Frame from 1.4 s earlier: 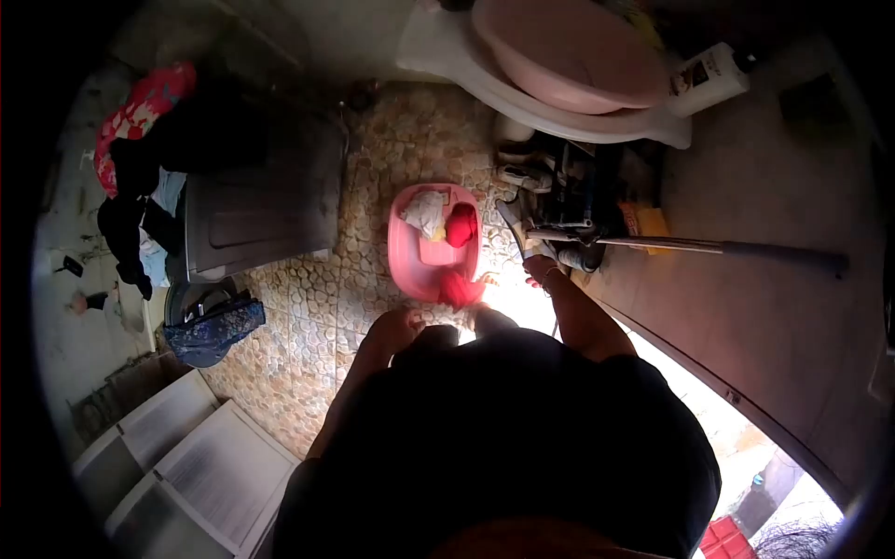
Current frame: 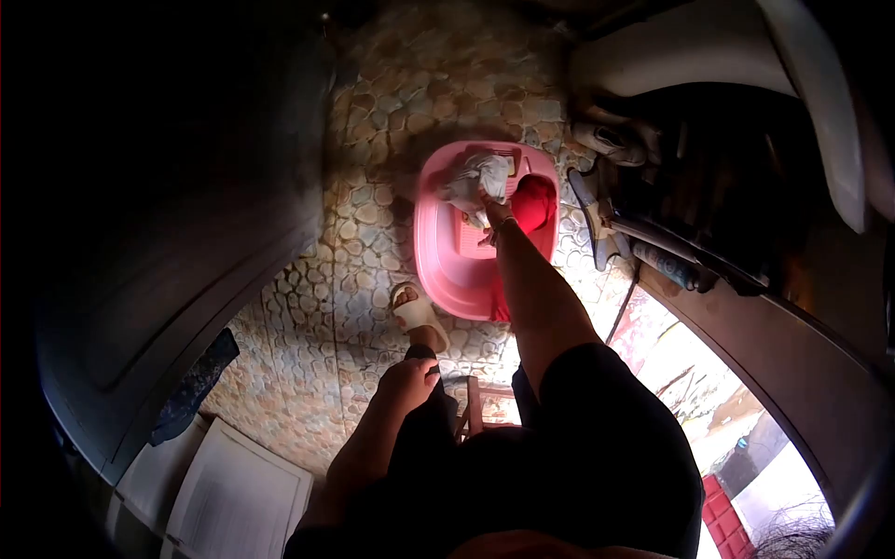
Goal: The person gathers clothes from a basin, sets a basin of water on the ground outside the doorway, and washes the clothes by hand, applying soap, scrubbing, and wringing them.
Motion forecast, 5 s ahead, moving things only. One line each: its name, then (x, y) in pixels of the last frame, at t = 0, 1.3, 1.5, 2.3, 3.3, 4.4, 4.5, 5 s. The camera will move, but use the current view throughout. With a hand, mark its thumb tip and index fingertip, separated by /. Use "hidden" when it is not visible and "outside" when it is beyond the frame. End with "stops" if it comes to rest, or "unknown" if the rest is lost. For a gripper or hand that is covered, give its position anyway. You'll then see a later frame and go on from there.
bundle of white clothes: (475, 183) (493, 212) (479, 225) (424, 268) outside hidden hidden hidden
left hand: (438, 374)/(433, 363) (458, 301)/(438, 236) (497, 280)/(472, 214) (443, 304)/(434, 273) (582, 466)/(617, 411) unknown
right hand: (476, 185)/(496, 188) (502, 238)/(513, 211) (468, 286)/(467, 244) (479, 174)/(474, 177) (621, 370)/(575, 333) unknown

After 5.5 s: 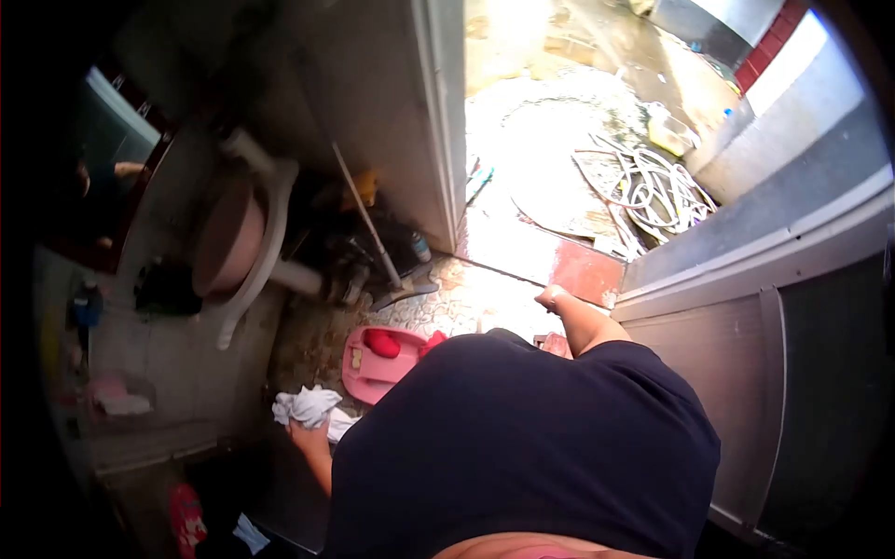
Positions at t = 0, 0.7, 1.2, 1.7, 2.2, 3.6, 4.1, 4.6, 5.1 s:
bundle of white clothes: (312, 411) (423, 245) (454, 216) (423, 221) (366, 290) (418, 219) (515, 171) (539, 137) (561, 107)
left hand: (327, 414)/(296, 402) (433, 264)/(410, 230) (461, 235)/(443, 203) (431, 238)/(412, 209) (382, 298)/(345, 283) (422, 233)/(404, 212) (518, 183)/(509, 167) (544, 150)/(532, 132) (564, 116)/(558, 104)
right hand: (533, 300)/(544, 305) (573, 270)/(574, 273) (612, 291)/(612, 305) (583, 278)/(584, 284) (555, 269)/(559, 270) (587, 263)/(590, 274) (627, 266)/(625, 270) (635, 306)/(635, 302) (634, 289)/(634, 291)

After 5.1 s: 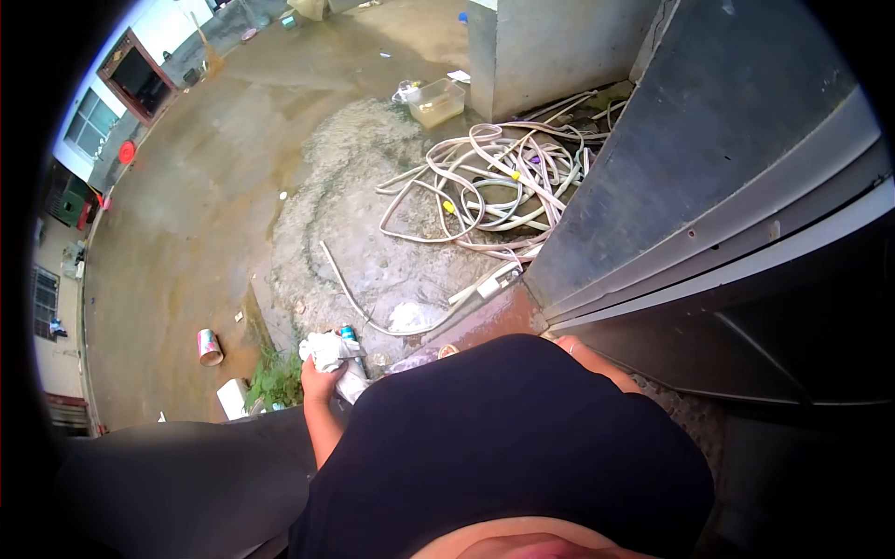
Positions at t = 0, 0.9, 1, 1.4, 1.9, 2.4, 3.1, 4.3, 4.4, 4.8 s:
bundle of white clothes: (331, 355) (303, 322) (297, 324) (300, 332) (310, 336) (308, 332) (310, 337) stops
left hand: (344, 365)/(326, 351) (312, 330)/(301, 318) (309, 333)/(297, 320) (312, 342)/(298, 333) (321, 343)/(305, 336) (321, 340)/(307, 333) (323, 344)/(309, 336) (324, 350)/(309, 344) unknown
right hand: (555, 355)/(555, 353) (521, 314)/(527, 323) (527, 311)/(536, 320) (499, 271)/(503, 271) (514, 269)/(523, 276) (503, 272)/(510, 275) stops

